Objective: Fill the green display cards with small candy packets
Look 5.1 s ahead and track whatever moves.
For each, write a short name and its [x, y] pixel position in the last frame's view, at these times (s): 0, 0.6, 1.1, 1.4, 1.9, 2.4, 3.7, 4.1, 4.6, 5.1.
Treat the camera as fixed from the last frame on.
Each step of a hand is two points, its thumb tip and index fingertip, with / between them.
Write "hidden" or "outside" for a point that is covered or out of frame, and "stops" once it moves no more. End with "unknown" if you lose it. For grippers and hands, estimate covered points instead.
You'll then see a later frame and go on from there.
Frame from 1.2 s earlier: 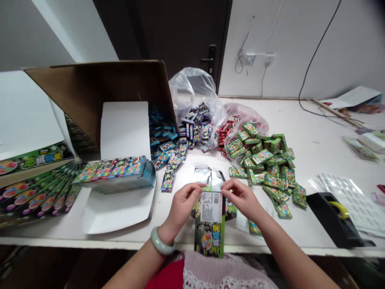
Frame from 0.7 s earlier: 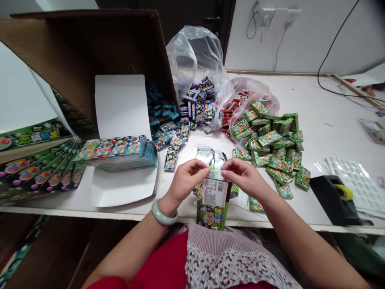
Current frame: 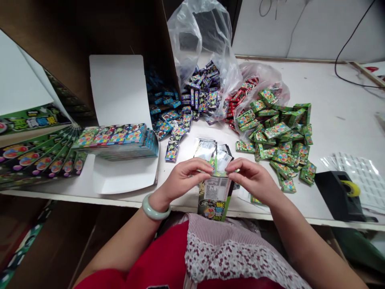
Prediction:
green and black display card sleeve: [215, 198] [216, 197] [220, 193] [217, 187] [220, 186] [228, 192] [200, 162] [204, 159] [209, 160] [200, 161]
green candy packet: hidden hidden hidden hidden hidden hidden [264, 148] [260, 153] [241, 158] [226, 167]
left hand: [210, 176]/[214, 175] [211, 179]/[212, 176] [212, 177]/[212, 176] [206, 165]/[205, 163] [211, 164]/[210, 162] [219, 170]/[220, 169] [185, 145]/[182, 141] [189, 159]/[181, 153] [218, 163]/[219, 163] [222, 167]/[222, 161]
right hand: [229, 176]/[228, 174] [227, 182]/[226, 181] [226, 179]/[225, 180] [268, 169]/[263, 164] [281, 186]/[277, 186] [269, 181]/[269, 186] [250, 152]/[251, 148] [263, 156]/[263, 153] [249, 165]/[248, 159] [239, 171]/[231, 168]

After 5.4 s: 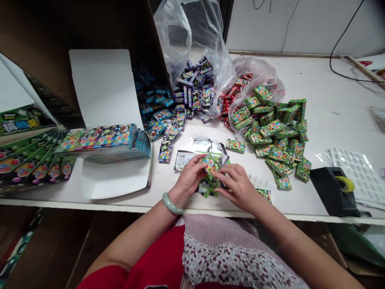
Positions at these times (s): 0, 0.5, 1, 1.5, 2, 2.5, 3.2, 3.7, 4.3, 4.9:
green and black display card sleeve: [189, 161] [207, 163] [209, 169] [208, 175] [211, 169] [196, 160] [188, 155] [188, 155] [188, 159] [192, 164]
green candy packet: [211, 165] [239, 163] [235, 173] [232, 176] hidden hidden hidden hidden hidden hidden
red candy packet: hidden hidden hidden hidden hidden hidden hidden [229, 102] [235, 133] [228, 163]
left hand: [210, 165]/[208, 157] [205, 177]/[208, 151] [200, 182]/[208, 154] [200, 191]/[208, 161] [201, 186]/[205, 157] [190, 173]/[191, 149] [182, 168]/[182, 145] [181, 168]/[182, 145] [186, 172]/[183, 148] [191, 178]/[190, 152]
right hand: [219, 187]/[212, 171] [237, 178]/[235, 156] [244, 183]/[227, 163] [237, 189]/[223, 165] [226, 182]/[225, 154] [238, 114]/[238, 108] [230, 118]/[231, 115] [231, 116]/[229, 105] [240, 134]/[235, 130] [227, 162]/[227, 149]

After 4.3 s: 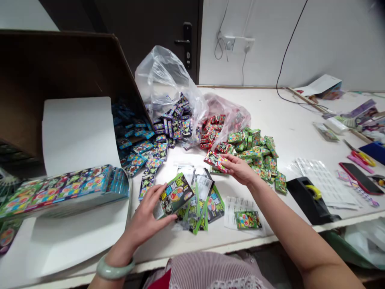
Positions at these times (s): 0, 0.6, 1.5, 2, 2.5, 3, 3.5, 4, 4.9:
green and black display card sleeve: [173, 197] [177, 202] [190, 208] [189, 212] [182, 201] [170, 200] [171, 197] [191, 204] [155, 215]
red candy packet: [217, 161] [216, 192] [211, 204] [210, 208] hidden hidden hidden hidden hidden
purple candy packet: hidden hidden hidden hidden [183, 130] [175, 130] [198, 158] [199, 190] hidden
left hand: [173, 212]/[168, 184] [179, 217]/[175, 188] [186, 231]/[184, 193] [185, 235]/[184, 196] [179, 219]/[174, 188] [168, 219]/[160, 188] [171, 214]/[162, 185] [186, 226]/[180, 191] [157, 250]/[152, 200]
right hand: [221, 163]/[216, 158] [214, 191]/[213, 177] [216, 219]/[201, 192] [213, 227]/[197, 199] [199, 207]/[191, 193] [182, 134]/[179, 125] [203, 147]/[205, 146] [203, 182]/[207, 177] [140, 165]/[137, 159]

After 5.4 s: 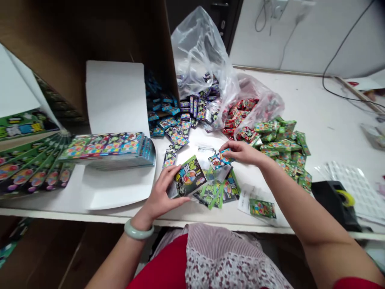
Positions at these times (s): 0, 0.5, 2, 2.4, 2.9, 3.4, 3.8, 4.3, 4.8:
green and black display card sleeve: [187, 178] [194, 179] [223, 203] [220, 206] [224, 209] [226, 209] [221, 211] [221, 216] [223, 217]
blue candy packet: [220, 159] [222, 179] [220, 171] [220, 178] [224, 181] [227, 183] [221, 186] [223, 193] [222, 194]
left hand: [189, 197]/[183, 166] [194, 197]/[190, 168] [217, 194]/[213, 171] [214, 201]/[212, 176] [213, 179]/[211, 178] [219, 180]/[217, 179] [216, 183]/[214, 181] [215, 199]/[218, 196] [216, 199]/[221, 191]
right hand: [221, 156]/[217, 154] [223, 190]/[219, 168] [230, 184]/[226, 171] [232, 189]/[231, 175] [236, 183]/[237, 185] [233, 182]/[233, 176] [227, 187]/[229, 184] [236, 198]/[230, 195] [239, 200]/[237, 199]

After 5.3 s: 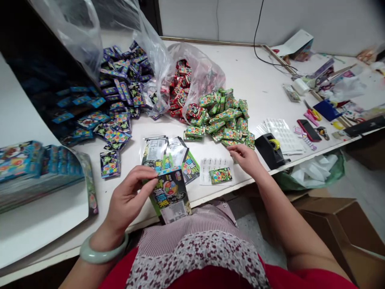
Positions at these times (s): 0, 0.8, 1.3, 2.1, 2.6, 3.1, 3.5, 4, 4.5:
green and black display card sleeve: [170, 197] [172, 194] [171, 197] [164, 200] outside outside outside stops
green and black display card sleeve: hidden hidden hidden hidden [144, 173] [144, 173] [144, 173] [147, 169] [154, 164]
left hand: [154, 181]/[157, 178] [158, 178]/[159, 174] [166, 178]/[165, 176] [166, 175]/[161, 175] unknown
right hand: [228, 153]/[224, 152] [227, 161]/[226, 163] [193, 166]/[196, 169] [165, 171]/[170, 168] [163, 162]/[167, 160] [154, 183]/[160, 185] [159, 155]/[158, 152] [153, 148]/[154, 146] [157, 155]/[157, 156]

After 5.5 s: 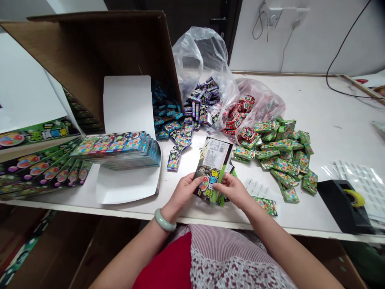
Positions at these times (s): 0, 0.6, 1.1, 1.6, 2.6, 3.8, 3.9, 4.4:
green and black display card sleeve: [212, 169] [217, 189] [228, 204] [229, 209] [226, 213] [234, 205] [234, 205] [234, 210]
left hand: [205, 178]/[205, 181] [212, 166]/[213, 160] [220, 182]/[220, 168] [223, 178]/[224, 174] [225, 188]/[224, 185] [225, 178]/[224, 177] [224, 178]/[224, 177] [231, 182]/[231, 182]
right hand: [212, 185]/[213, 179] [224, 205]/[231, 207] [243, 185]/[245, 171] [245, 182]/[244, 178] [244, 194]/[241, 190] [269, 187]/[269, 188] [269, 188]/[270, 190] [249, 178]/[252, 180]

